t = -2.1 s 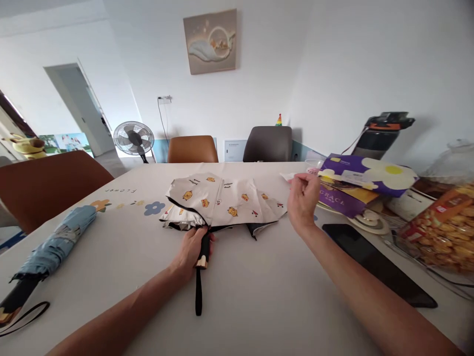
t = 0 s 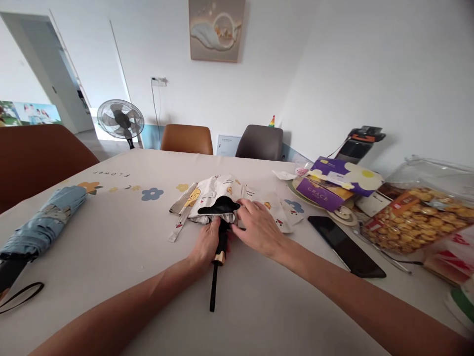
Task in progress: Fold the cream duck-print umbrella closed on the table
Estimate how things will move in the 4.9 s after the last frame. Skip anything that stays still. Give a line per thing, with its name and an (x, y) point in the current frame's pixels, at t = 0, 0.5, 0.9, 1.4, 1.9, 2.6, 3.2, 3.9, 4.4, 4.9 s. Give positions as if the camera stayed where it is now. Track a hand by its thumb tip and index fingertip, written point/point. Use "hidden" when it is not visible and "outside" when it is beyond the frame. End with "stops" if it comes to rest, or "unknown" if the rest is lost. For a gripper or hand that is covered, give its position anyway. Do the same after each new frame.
cream duck-print umbrella: (226, 205) (229, 200) (221, 203) (220, 203) (216, 203) (220, 204) (219, 204) (222, 200) (219, 203) (217, 205)
left hand: (220, 215)/(229, 236) (218, 217)/(230, 235) (227, 215)/(230, 234) (232, 218)/(232, 237) (224, 213)/(230, 232) (228, 226)/(231, 235) (228, 232)/(231, 236) stops
right hand: (237, 222)/(237, 220) (275, 188)/(270, 193) (248, 200)/(249, 205) (233, 204)/(235, 207) (221, 209)/(225, 214) (231, 215)/(226, 209) (217, 190)/(210, 189) (229, 160)/(224, 160) (208, 175)/(207, 174) unknown

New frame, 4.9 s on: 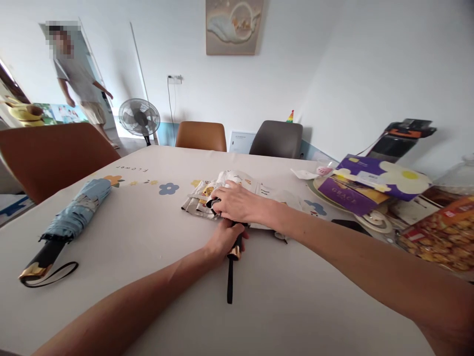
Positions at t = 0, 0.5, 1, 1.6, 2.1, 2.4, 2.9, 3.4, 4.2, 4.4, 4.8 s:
cream duck-print umbrella: (233, 203) (233, 205) (232, 204) (240, 200) (233, 204) (234, 203) (243, 204) (248, 205) (242, 206) (241, 209) (234, 212)
left hand: (243, 229)/(247, 235) (243, 227)/(248, 236) (237, 218)/(246, 230) (240, 219)/(238, 222) (239, 219)/(240, 223) (238, 219)/(243, 226) (247, 223)/(250, 227) (251, 220)/(256, 228) (252, 226)/(250, 239) (253, 230)/(253, 248) (251, 232)/(252, 247)

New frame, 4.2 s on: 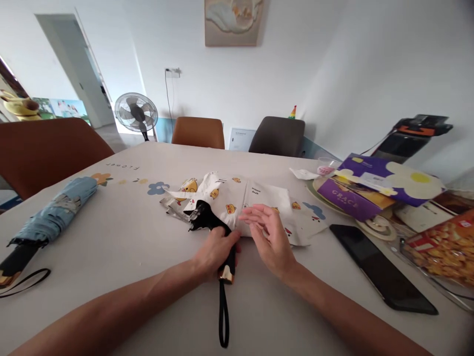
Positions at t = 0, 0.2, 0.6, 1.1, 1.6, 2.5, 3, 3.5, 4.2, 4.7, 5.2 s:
cream duck-print umbrella: (231, 210) (230, 212) (223, 216) (230, 207) (231, 205) (228, 209) (230, 209) (227, 211) (229, 209) (226, 207) (228, 204)
left hand: (241, 231)/(238, 246) (242, 236)/(241, 256) (240, 238)/(240, 255) (240, 237)/(241, 257) (240, 237)/(240, 257) (239, 236)/(240, 258) (238, 234)/(240, 254) (237, 230)/(239, 253) (239, 225)/(235, 244) (236, 224)/(235, 236) (230, 216)/(235, 226)
right hand: (253, 224)/(254, 209) (236, 212)/(229, 202) (209, 201)/(210, 205) (254, 171)/(252, 167) (254, 160)/(246, 160) (240, 133)/(235, 146) (254, 191)/(249, 184) (217, 204)/(216, 206) (262, 196)/(259, 192) (279, 234)/(279, 215) (298, 200)/(295, 206)

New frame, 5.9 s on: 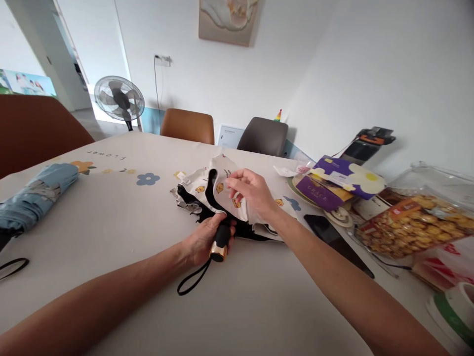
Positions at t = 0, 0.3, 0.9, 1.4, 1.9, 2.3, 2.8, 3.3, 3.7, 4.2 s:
left hand: (227, 212)/(236, 223) (229, 220)/(236, 229) (226, 219)/(233, 228) (227, 219)/(233, 234) (233, 216)/(235, 236) (239, 221)/(234, 235) (223, 210)/(222, 218) (222, 210)/(222, 220) (225, 211)/(224, 220) (226, 217)/(230, 222)
right hand: (228, 179)/(230, 181) (253, 206)/(253, 201) (249, 213)/(243, 210) (238, 223)/(228, 219) (247, 222)/(240, 212) (246, 223)/(245, 209) (262, 207)/(266, 195) (261, 200)/(264, 205) (255, 153)/(256, 155) (218, 154)/(223, 160)

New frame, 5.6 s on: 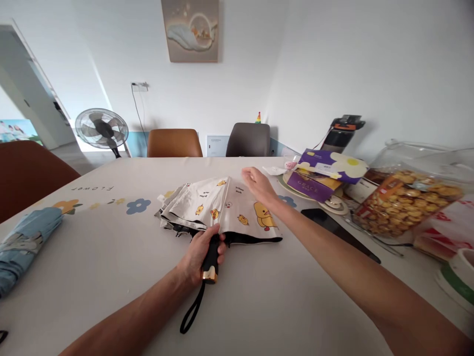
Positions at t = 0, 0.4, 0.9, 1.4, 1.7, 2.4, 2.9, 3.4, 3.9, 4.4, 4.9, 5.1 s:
right hand: (243, 172)/(241, 173) (265, 202)/(273, 213) (268, 196)/(265, 199) (262, 201)/(258, 201) (265, 200)/(262, 200) (217, 170)/(217, 168) (194, 179)/(196, 175) (210, 158)/(209, 162) (208, 184)/(212, 190) (185, 211)/(189, 209) unknown

